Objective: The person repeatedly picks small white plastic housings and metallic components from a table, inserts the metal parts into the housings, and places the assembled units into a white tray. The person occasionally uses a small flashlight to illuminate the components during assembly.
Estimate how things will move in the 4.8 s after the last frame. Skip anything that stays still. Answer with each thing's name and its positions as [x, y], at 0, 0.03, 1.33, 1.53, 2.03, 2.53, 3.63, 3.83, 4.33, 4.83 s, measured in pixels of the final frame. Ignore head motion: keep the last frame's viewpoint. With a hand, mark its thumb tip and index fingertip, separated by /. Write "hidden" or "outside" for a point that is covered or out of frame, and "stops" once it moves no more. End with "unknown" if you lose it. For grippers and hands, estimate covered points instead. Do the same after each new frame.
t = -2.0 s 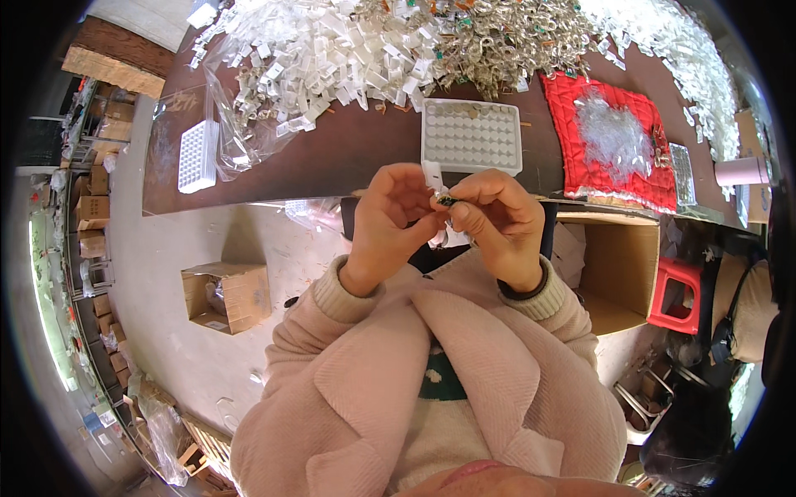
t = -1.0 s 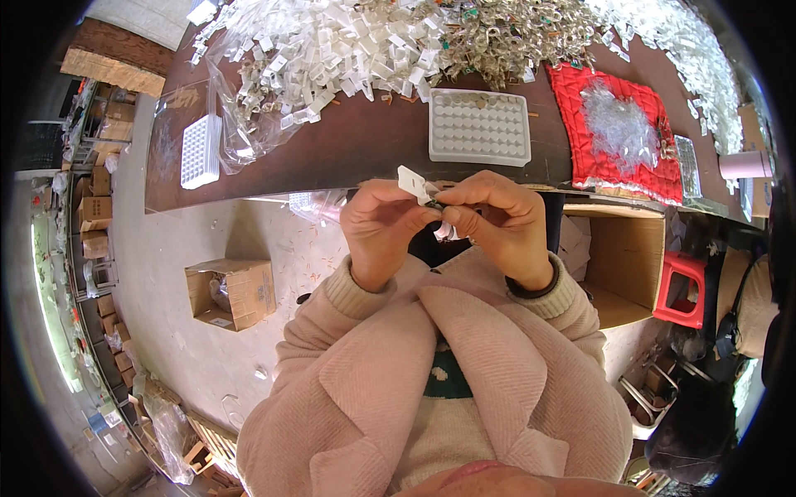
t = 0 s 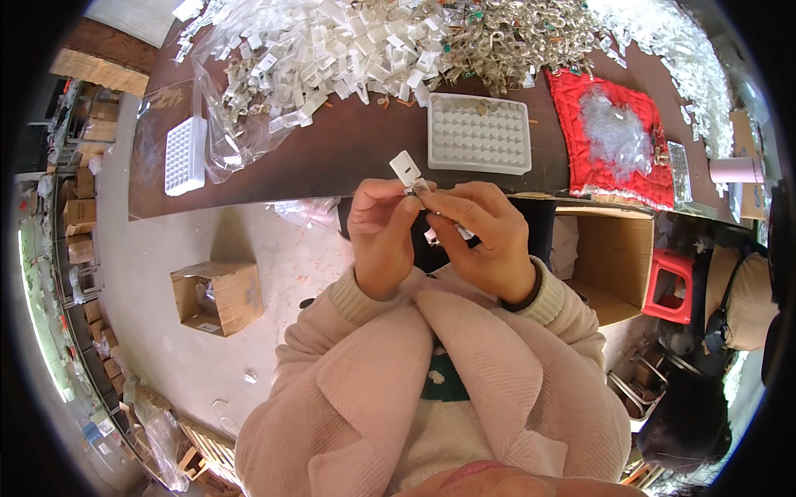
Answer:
white plastic hinged housing: [409, 174] [410, 173] [409, 156] [404, 153] [404, 145] [401, 149] [405, 161] [403, 162] [424, 191] [429, 194]
metal ring LED component: [430, 224] [431, 224] [420, 211] [415, 207] [420, 209] [417, 209] [409, 229] [407, 234] [408, 246] [434, 250]
left hand: [410, 202]/[398, 188] [410, 200]/[399, 185] [399, 173]/[396, 160] [393, 168]/[392, 156] [395, 169]/[394, 155] [391, 166]/[390, 156] [389, 178]/[394, 169] [389, 184]/[391, 172] [403, 192]/[414, 185] [410, 185]/[428, 179]
right hand: [436, 219]/[429, 196] [438, 218]/[430, 194] [459, 109]/[453, 99] [458, 110]/[454, 102] [430, 166]/[415, 151] [446, 120]/[433, 101] [426, 179]/[415, 163] [421, 199]/[410, 177] [433, 185]/[435, 166] [444, 206]/[436, 195]

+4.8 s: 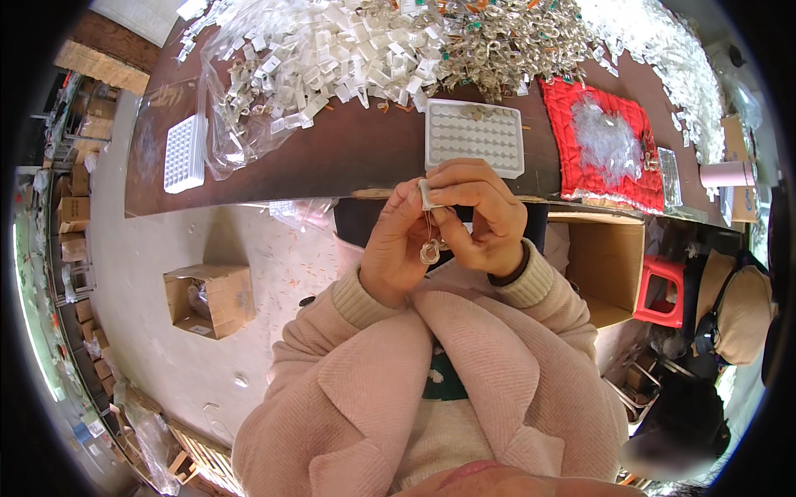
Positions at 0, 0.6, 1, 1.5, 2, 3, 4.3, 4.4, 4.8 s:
white plastic hinged housing: [427, 195] [462, 205] [463, 205] [461, 207] [447, 211] [361, 179] hidden hidden hidden
metal ring LED component: [430, 250] [466, 247] [465, 247] [461, 253] [453, 255] [378, 219] [408, 229] [412, 222] hidden
metal ring LED component: hidden hidden hidden hidden hidden hidden [408, 176] [418, 170] [462, 163]
left hand: [409, 186]/[425, 181] [450, 197]/[455, 196] [447, 196]/[454, 193] [443, 205]/[447, 194] [430, 210]/[430, 198] [361, 175]/[370, 160] [385, 176]/[397, 175] [395, 169]/[406, 170] [433, 143]/[435, 145]
right hand: [441, 206]/[434, 195] [586, 175]/[589, 168] [583, 172]/[584, 167] [557, 181]/[558, 170] [464, 204]/[460, 196] [395, 111]/[395, 104] [430, 191]/[409, 177] [436, 186]/[419, 172] [484, 175]/[482, 160]

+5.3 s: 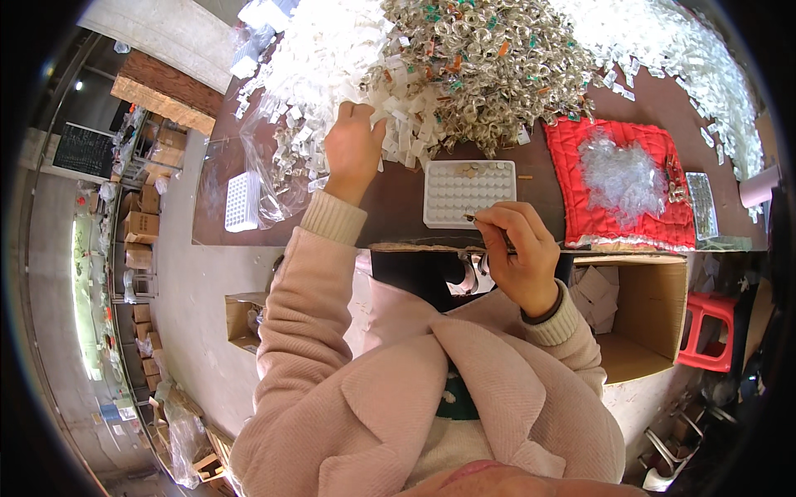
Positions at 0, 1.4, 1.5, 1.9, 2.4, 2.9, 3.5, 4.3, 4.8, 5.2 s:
white plastic hinged housing: hidden [381, 260] [380, 260] [379, 263] [373, 259] [378, 266] [377, 269] [384, 253] [388, 239] [387, 236]
white plastic hinged housing: hidden [400, 237] [400, 238] [398, 241] [391, 238] [394, 238] [393, 242] [399, 227] [406, 217] [406, 212]
metal ring LED component: [473, 219] [421, 249] [420, 246] [417, 251] [408, 252] [420, 256] [418, 258] [418, 266] [421, 260] [420, 256]
left hand: [384, 122]/[368, 112] [410, 255]/[398, 241] [411, 255]/[397, 242] [412, 259]/[396, 247] [406, 256]/[384, 244] [403, 256]/[382, 248] [403, 259]/[382, 251] [394, 242]/[392, 236] [398, 231]/[397, 221] [398, 226]/[398, 217]
right hand: [485, 221]/[486, 214] [436, 248]/[432, 239] [434, 249]/[430, 239] [431, 252]/[426, 241] [420, 265]/[413, 248] [417, 263]/[424, 246] [421, 263]/[427, 246] [431, 258]/[423, 234] [481, 172]/[473, 160] [479, 177]/[470, 165]

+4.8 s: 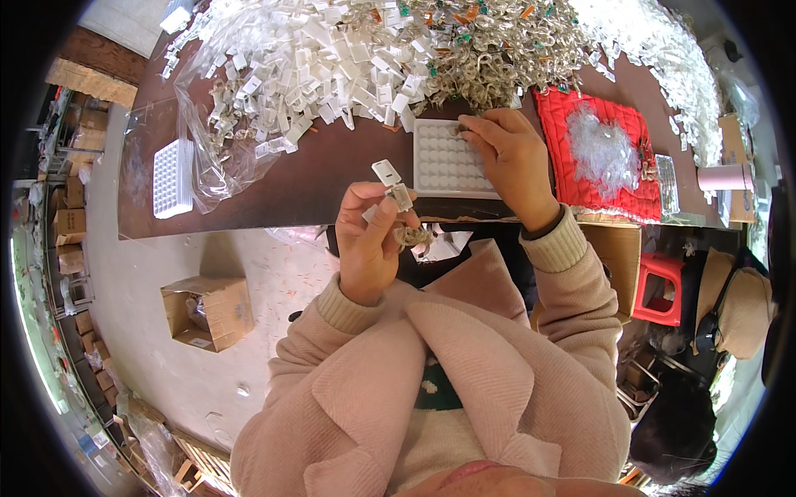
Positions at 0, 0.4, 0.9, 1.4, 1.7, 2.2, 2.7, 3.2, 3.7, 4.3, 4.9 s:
white plastic hinged housing: [393, 185] [394, 180] [399, 182] [402, 182] [405, 186] [407, 191] [413, 193] [406, 187] [400, 187] [396, 194] [411, 225]
metal ring LED component: [414, 236] [413, 233] [417, 233] [419, 237] [417, 244] [417, 249] [418, 252] [414, 239] [413, 240] [408, 254] [419, 272]
left hand: [385, 203]/[381, 190] [385, 198]/[383, 186] [387, 201]/[385, 188] [393, 206]/[390, 193] [397, 210]/[392, 197] [395, 209]/[397, 200] [396, 207]/[398, 201] [389, 195]/[395, 188] [387, 200]/[389, 192] [382, 210]/[386, 202] [387, 223]/[398, 214]
right hand: [473, 136]/[466, 122] [468, 140]/[461, 127] [471, 136]/[463, 125] [432, 204]/[418, 191] [433, 208]/[417, 199] [433, 216]/[420, 195] [425, 199]/[419, 188] [463, 142]/[453, 128] [423, 190]/[418, 179] [412, 230]/[405, 212] [421, 231]/[418, 213]

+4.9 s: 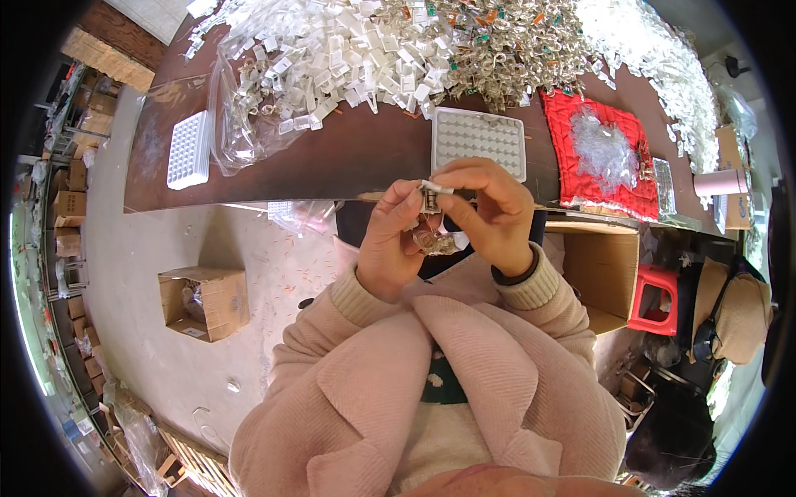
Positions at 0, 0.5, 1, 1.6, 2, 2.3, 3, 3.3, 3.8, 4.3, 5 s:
white plastic hinged housing: [432, 195] [428, 192] [440, 197] [469, 205] [475, 209] [473, 210] [478, 219] [477, 220] [455, 217] [380, 200] [372, 190]
metal ring LED component: [435, 242] [430, 238] [448, 243] [472, 246] [476, 248] [475, 249] [467, 260] [464, 260] [449, 256] [392, 228] [383, 218]
left hand: [408, 193]/[418, 187] [402, 190]/[421, 181] [420, 194]/[427, 199] [452, 200]/[463, 200] [463, 200]/[472, 195] [459, 204]/[468, 197] [464, 212]/[467, 203] [462, 216]/[463, 207] [445, 217]/[443, 206] [377, 182]/[379, 182] [371, 173]/[373, 164]
right hand: [440, 201]/[440, 182] [441, 206]/[439, 193] [454, 207]/[456, 198] [493, 227]/[492, 204] [589, 188]/[596, 177] [589, 185]/[592, 181] [499, 218]/[493, 201] [490, 237]/[481, 208] [472, 217]/[471, 213] [437, 90]/[427, 86] [416, 103]/[406, 88]

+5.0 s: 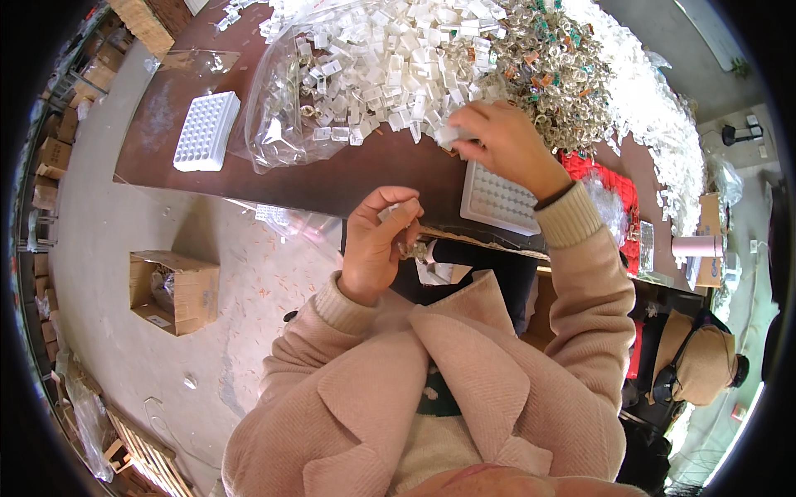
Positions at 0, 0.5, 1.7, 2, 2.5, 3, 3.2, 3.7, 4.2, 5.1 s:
white plastic hinged housing: [407, 219] [401, 211] [398, 216] [397, 218] [399, 229] [392, 230] [395, 229] hidden hidden hidden
metal ring LED component: [414, 250] [409, 249] [409, 243] [424, 250] [432, 256] [430, 257] [425, 265] [425, 262] [434, 265] [440, 268]
white plastic hinged housing: [453, 134] [431, 193] [409, 179] [429, 193] [422, 201] [409, 197] [418, 204] [422, 214] [416, 202] [427, 197]
metal ring LED component: hidden hidden [466, 117] [447, 208] [445, 218] [442, 223] [456, 226] [450, 229] [456, 236] [458, 245]
left hand: [412, 204]/[412, 194] [421, 211]/[421, 196] [403, 191]/[407, 181] [432, 213]/[420, 200] [427, 220]/[414, 209] [417, 216]/[403, 210] [422, 222]/[409, 207] [430, 234]/[417, 220] [421, 225]/[406, 216] [421, 227]/[413, 213]
right hand: [459, 143]/[455, 127] [437, 194]/[431, 183] [464, 130]/[465, 111] [455, 218]/[460, 210] [452, 228]/[458, 211] [456, 228]/[461, 211] [462, 229]/[467, 216] [455, 234]/[456, 220] [444, 238]/[451, 215] [444, 244]/[452, 221]

